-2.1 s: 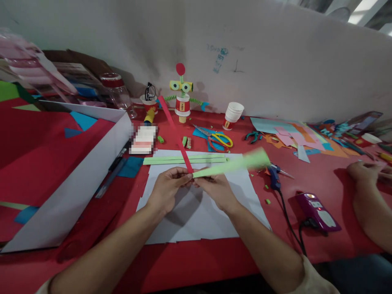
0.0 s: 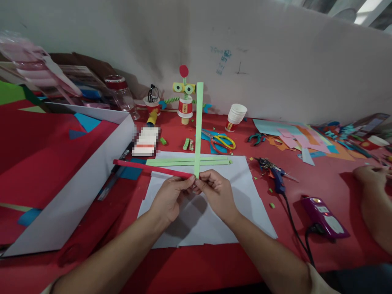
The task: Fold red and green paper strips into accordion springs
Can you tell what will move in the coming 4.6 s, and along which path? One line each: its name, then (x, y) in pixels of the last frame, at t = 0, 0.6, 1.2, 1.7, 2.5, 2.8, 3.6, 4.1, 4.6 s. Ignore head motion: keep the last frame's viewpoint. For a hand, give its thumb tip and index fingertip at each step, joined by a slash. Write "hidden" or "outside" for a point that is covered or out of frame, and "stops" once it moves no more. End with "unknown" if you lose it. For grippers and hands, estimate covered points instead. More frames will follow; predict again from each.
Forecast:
right hand: (196, 181)/(196, 181) (200, 176)/(199, 179) (200, 174)/(201, 175) (200, 175)/(202, 176) (198, 176)/(200, 178) (196, 180)/(196, 177) (199, 175)/(195, 177) stops

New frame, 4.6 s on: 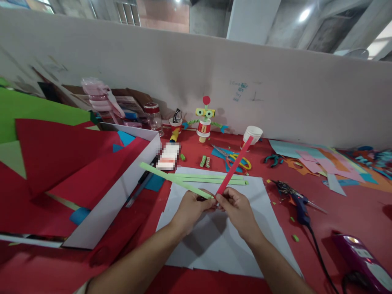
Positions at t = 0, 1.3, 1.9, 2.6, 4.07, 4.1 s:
red and green paper strips folded into a spring: (216, 198) (214, 194) (219, 194) (210, 189) (217, 193) (216, 193)
left hand: (220, 200)/(220, 202) (214, 195)/(210, 199) (220, 194)/(218, 212) (211, 187)/(209, 196) (216, 193)/(214, 202) (216, 193)/(214, 203)

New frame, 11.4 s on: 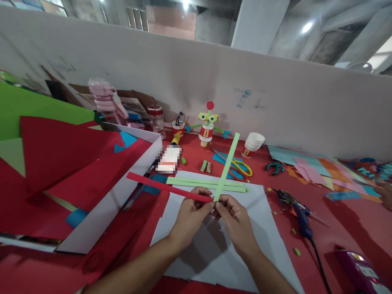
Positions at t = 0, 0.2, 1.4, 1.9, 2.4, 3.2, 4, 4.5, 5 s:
left hand: (215, 201)/(211, 195) (217, 199)/(212, 190) (216, 200)/(216, 211) (216, 200)/(217, 209) (218, 199)/(218, 210) (216, 198)/(215, 209) (218, 203)/(218, 205) (217, 199)/(215, 201) (218, 200)/(217, 199)
right hand: (216, 202)/(213, 203) (217, 201)/(214, 203) (218, 200)/(215, 199) (218, 201)/(214, 199) (218, 200)/(214, 200) (217, 201)/(214, 201) (216, 204)/(215, 201) (214, 205)/(214, 192) (218, 200)/(214, 203)

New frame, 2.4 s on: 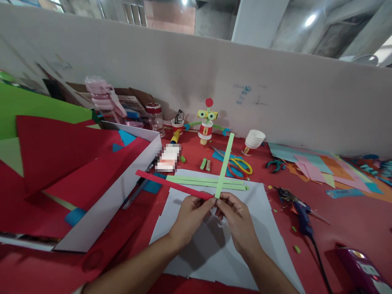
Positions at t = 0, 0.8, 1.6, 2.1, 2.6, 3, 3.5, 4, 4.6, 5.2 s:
left hand: (217, 197)/(216, 208) (215, 196)/(214, 208) (217, 201)/(216, 203) (215, 197)/(214, 199) (217, 199)/(215, 197) (214, 199)/(212, 200) (219, 202)/(216, 205) (213, 202)/(208, 204) (215, 205)/(213, 205) (217, 207)/(217, 207)
right hand: (217, 198)/(213, 198) (215, 199)/(213, 199) (215, 202)/(214, 199) (213, 203)/(213, 191) (216, 199)/(213, 201) (214, 199)/(211, 201) (216, 200)/(214, 205) (212, 206)/(210, 199) (213, 208)/(211, 198) (215, 207)/(213, 203)

